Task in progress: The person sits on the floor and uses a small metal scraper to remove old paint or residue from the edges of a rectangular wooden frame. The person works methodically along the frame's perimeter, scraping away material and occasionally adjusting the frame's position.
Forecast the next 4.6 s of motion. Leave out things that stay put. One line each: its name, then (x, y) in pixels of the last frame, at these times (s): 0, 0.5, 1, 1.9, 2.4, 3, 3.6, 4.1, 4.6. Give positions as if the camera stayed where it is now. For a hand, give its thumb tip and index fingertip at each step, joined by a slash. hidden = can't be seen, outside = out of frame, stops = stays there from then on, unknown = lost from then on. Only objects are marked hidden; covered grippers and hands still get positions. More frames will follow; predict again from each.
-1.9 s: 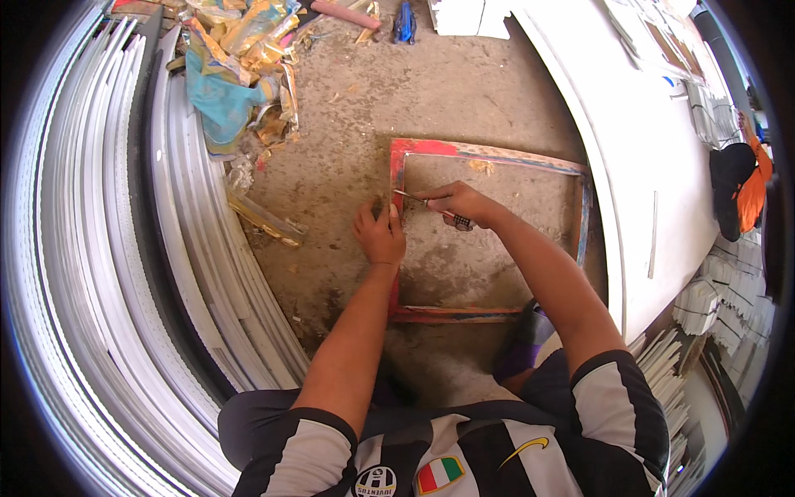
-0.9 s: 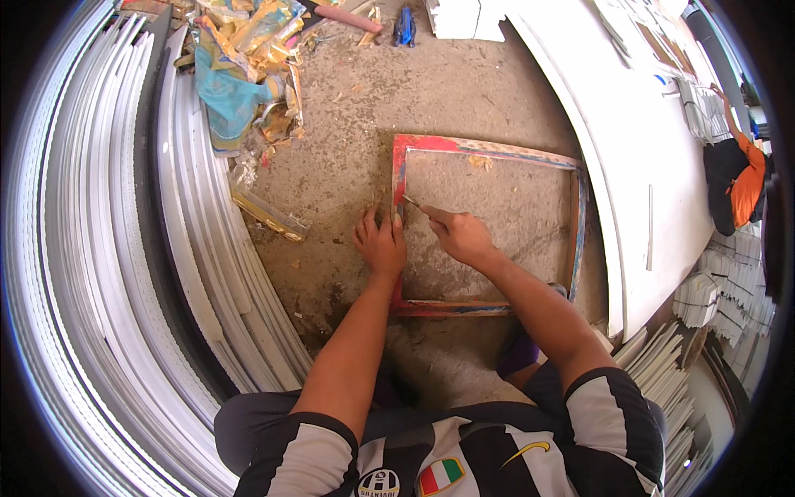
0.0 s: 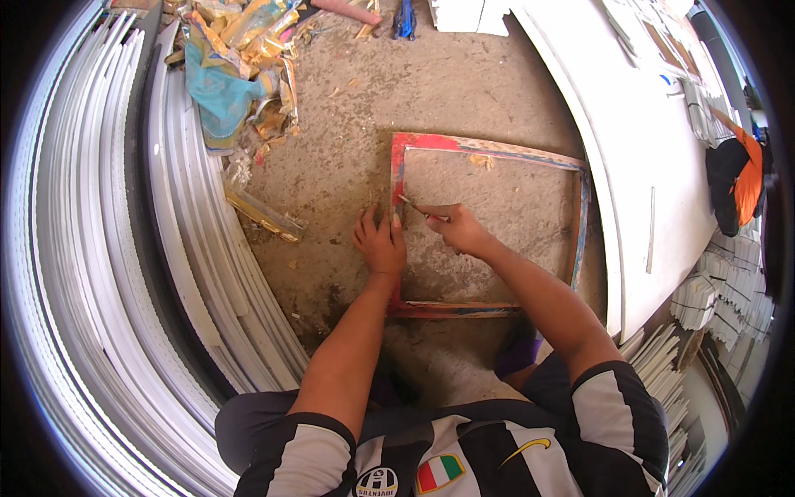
left hand: (397, 220)/(388, 211) (396, 219)/(389, 210) (396, 220)/(388, 212) (397, 219)/(389, 210) (398, 220)/(390, 211) (396, 247)/(383, 232) stops
right hand: (433, 224)/(423, 212) (438, 217)/(422, 204) (435, 212)/(423, 203) (422, 229)/(416, 213) (426, 227)/(420, 209) (433, 241)/(425, 224) (435, 244)/(420, 220) (430, 237)/(420, 221) (436, 234)/(425, 217)

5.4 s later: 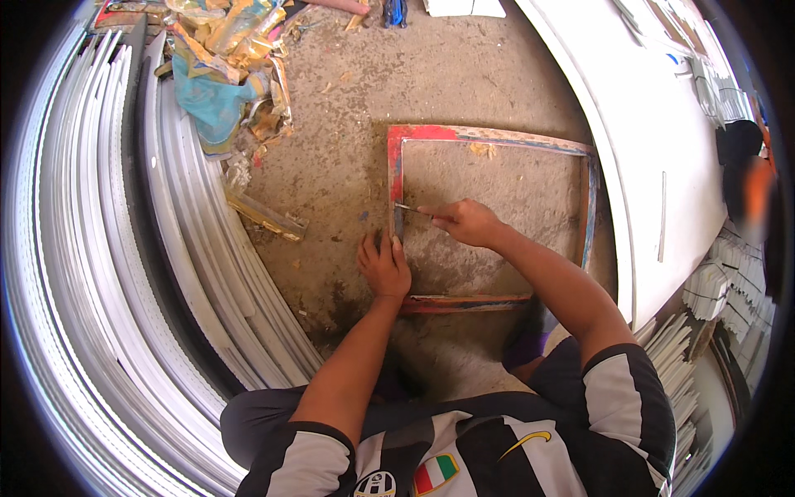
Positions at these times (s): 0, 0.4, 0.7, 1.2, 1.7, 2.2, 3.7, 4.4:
small metal scraper knife: (429, 214) (432, 207) (423, 203) (429, 218) (424, 227) (426, 221) (423, 234) (422, 234)
right hand: (436, 224)/(422, 210) (439, 216)/(423, 207) (431, 213)/(414, 205) (435, 230)/(424, 211) (427, 239)/(421, 219) (428, 232)/(422, 216) (429, 247)/(419, 227) (434, 250)/(418, 224)

